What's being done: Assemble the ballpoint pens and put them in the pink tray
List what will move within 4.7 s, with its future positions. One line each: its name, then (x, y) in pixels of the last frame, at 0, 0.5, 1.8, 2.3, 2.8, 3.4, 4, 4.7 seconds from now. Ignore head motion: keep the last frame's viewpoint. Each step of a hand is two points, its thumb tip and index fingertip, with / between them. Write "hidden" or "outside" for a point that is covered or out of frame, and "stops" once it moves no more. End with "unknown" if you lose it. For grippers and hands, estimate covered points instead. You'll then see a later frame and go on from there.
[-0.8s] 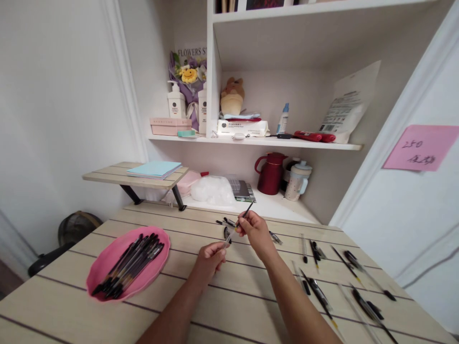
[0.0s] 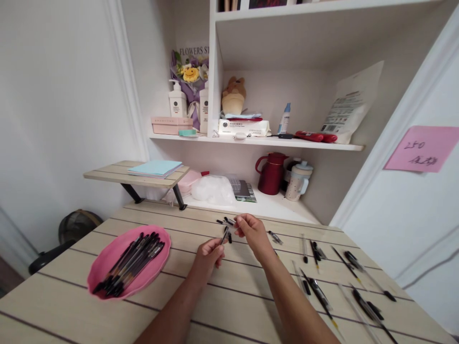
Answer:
black pen grip: (230, 239) (230, 239) (226, 221) (221, 232) (218, 232) (216, 230) (220, 233) (220, 233)
left hand: (225, 247)/(227, 241) (218, 241)/(221, 240) (222, 245)/(225, 243) (222, 244)/(224, 245) (217, 239)/(222, 243) (215, 237)/(220, 246) (219, 238)/(223, 248) (219, 238)/(223, 247)
right hand: (237, 218)/(236, 222) (229, 239)/(234, 232) (228, 221)/(228, 218) (220, 233)/(224, 234) (230, 225)/(229, 224) (234, 236)/(230, 238) (231, 222)/(229, 220) (221, 225)/(219, 223)

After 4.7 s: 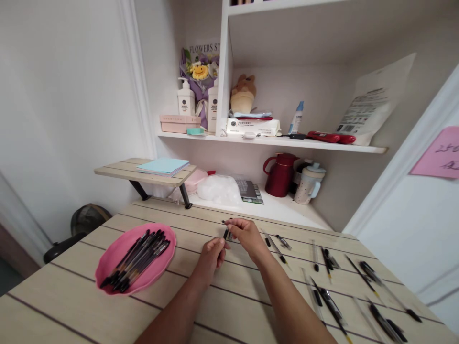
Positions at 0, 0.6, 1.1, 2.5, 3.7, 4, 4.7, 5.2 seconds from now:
left hand: (225, 240)/(228, 249) (226, 241)/(229, 250) (225, 241)/(228, 250) (222, 238)/(226, 247) (225, 243)/(228, 244) (225, 243)/(227, 245) (225, 245)/(227, 244) (222, 241)/(227, 239)
right hand: (228, 226)/(226, 224) (226, 230)/(229, 231) (227, 230)/(228, 229) (230, 232)/(233, 233) (224, 230)/(225, 233) (226, 226)/(230, 230) (226, 228)/(225, 224) (235, 217)/(235, 220)

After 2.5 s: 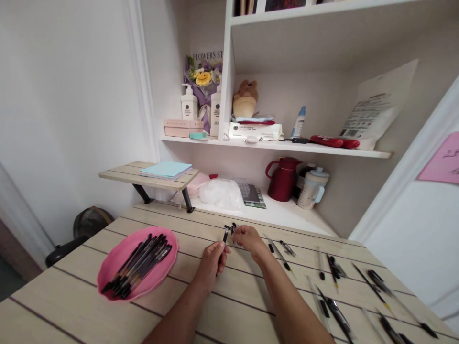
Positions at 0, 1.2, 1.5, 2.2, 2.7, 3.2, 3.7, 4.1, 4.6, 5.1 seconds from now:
clear pen barrel: (223, 245) (223, 249) (224, 247) (225, 247) (222, 243) (157, 234) hidden hidden hidden hidden
clear and black pen cap: (234, 229) (229, 231) (228, 236) (229, 236) (229, 234) (166, 226) hidden hidden hidden hidden
clear pen barrel with black grip: hidden hidden hidden hidden hidden (238, 233) (238, 233) (234, 239) (237, 266) (231, 265)
black ink refill: hidden hidden hidden hidden hidden hidden hidden (235, 239) (239, 262) (233, 263)
left hand: (225, 243)/(229, 252) (228, 249)/(231, 250) (228, 249)/(230, 251) (228, 250)/(230, 250) (225, 247)/(229, 244) (157, 237)/(159, 238) unknown
right hand: (233, 237)/(235, 238) (227, 236)/(228, 238) (229, 231)/(233, 235) (229, 233)/(228, 229) (238, 222)/(238, 225) (258, 231)/(255, 232) (251, 240)/(250, 238) (250, 244)/(246, 240) (258, 261)/(250, 256) (252, 267)/(249, 267)

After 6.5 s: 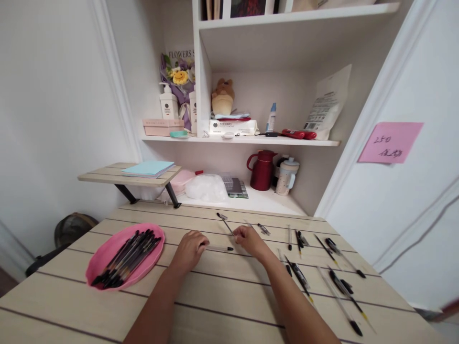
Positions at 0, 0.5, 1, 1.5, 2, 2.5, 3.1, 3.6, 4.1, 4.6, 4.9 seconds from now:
clear pen barrel with black grip: (217, 247) (212, 239) (211, 247) (215, 250) (216, 249) (204, 247) (187, 236) (196, 239) (203, 242) stops
black ink refill: (229, 227) (223, 230) (235, 215) (237, 213) (230, 219) (206, 225) hidden hidden hidden hidden hidden
left hand: (206, 248)/(210, 249) (209, 238)/(206, 231) (217, 241)/(220, 232) (223, 246)/(228, 237) (224, 248)/(229, 237) (209, 239)/(211, 229) (185, 226)/(184, 217) (196, 227)/(193, 222) (207, 231)/(204, 227) stops
right hand: (238, 239)/(234, 240) (227, 244)/(231, 245) (230, 225)/(230, 223) (229, 222)/(227, 221) (226, 229)/(225, 232) (227, 226)/(223, 226) (202, 242)/(200, 240) (207, 217)/(206, 218) (207, 212)/(207, 211) (206, 217)/(206, 214) (207, 219)/(206, 214)

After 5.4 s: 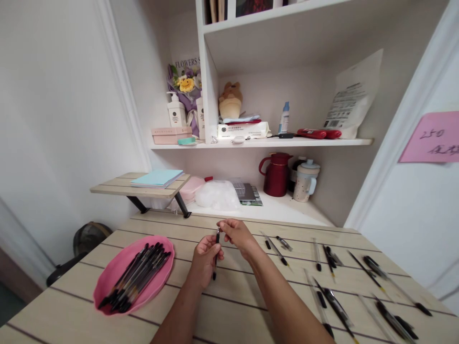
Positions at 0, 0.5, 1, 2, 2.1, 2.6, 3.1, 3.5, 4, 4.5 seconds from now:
clear pen barrel with black grip: (216, 256) (216, 256) (216, 256) (214, 255) (214, 255) (220, 245) (216, 242) (216, 242) (211, 241) (216, 237)
small silver pen tip: (219, 228) (218, 232) (217, 232) (217, 233) (217, 234) (226, 224) (222, 224) (222, 225) (213, 219) (221, 222)
clear and black pen cap: hidden hidden hidden hidden hidden hidden hidden hidden (232, 226) (228, 210)
left hand: (221, 245)/(218, 239) (221, 246)/(218, 240) (223, 246)/(219, 241) (222, 246)/(218, 241) (222, 246)/(217, 241) (221, 243)/(223, 239) (220, 242)/(222, 236) (219, 242)/(221, 236) (213, 239)/(215, 234) (217, 242)/(219, 235)
right hand: (219, 226)/(218, 227) (218, 231)/(219, 234) (217, 234)/(220, 235) (215, 234)/(217, 234) (216, 232)/(218, 235) (225, 220)/(226, 225) (221, 225)/(218, 223) (223, 225)/(221, 224) (236, 229)/(233, 226) (227, 212)/(228, 213)

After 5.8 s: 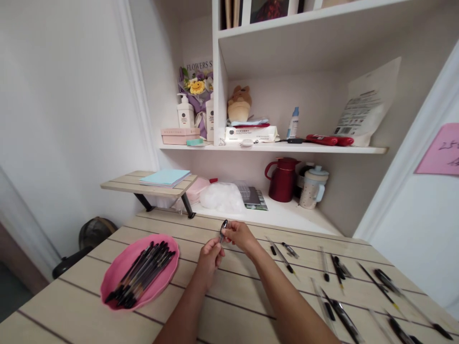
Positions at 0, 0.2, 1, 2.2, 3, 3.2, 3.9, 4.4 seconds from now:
clear pen barrel with black grip: (219, 242) (217, 242) (153, 260) hidden hidden hidden hidden hidden
clear and black pen cap: (223, 227) (220, 228) (160, 251) hidden hidden hidden hidden hidden
clear pen barrel: (281, 256) (281, 256) (281, 256) (282, 254) (258, 267) (257, 269) (261, 268) (276, 274)
black ink refill: (285, 258) (285, 258) (285, 258) (282, 252) (262, 264) (260, 269) (270, 271) (317, 241)
left hand: (223, 245)/(226, 242) (221, 246)/(222, 240) (153, 265)/(157, 261) (275, 287)/(278, 282) (274, 273)/(270, 267) (264, 268)/(262, 262) (271, 273)/(268, 262) (283, 286)/(282, 293)
right hand: (223, 231)/(224, 233) (231, 236)/(231, 239) (279, 341)/(274, 341) (292, 265)/(288, 261) (275, 288)/(270, 280) (273, 290)/(271, 281) (286, 291)/(283, 297) (303, 252)/(302, 250)

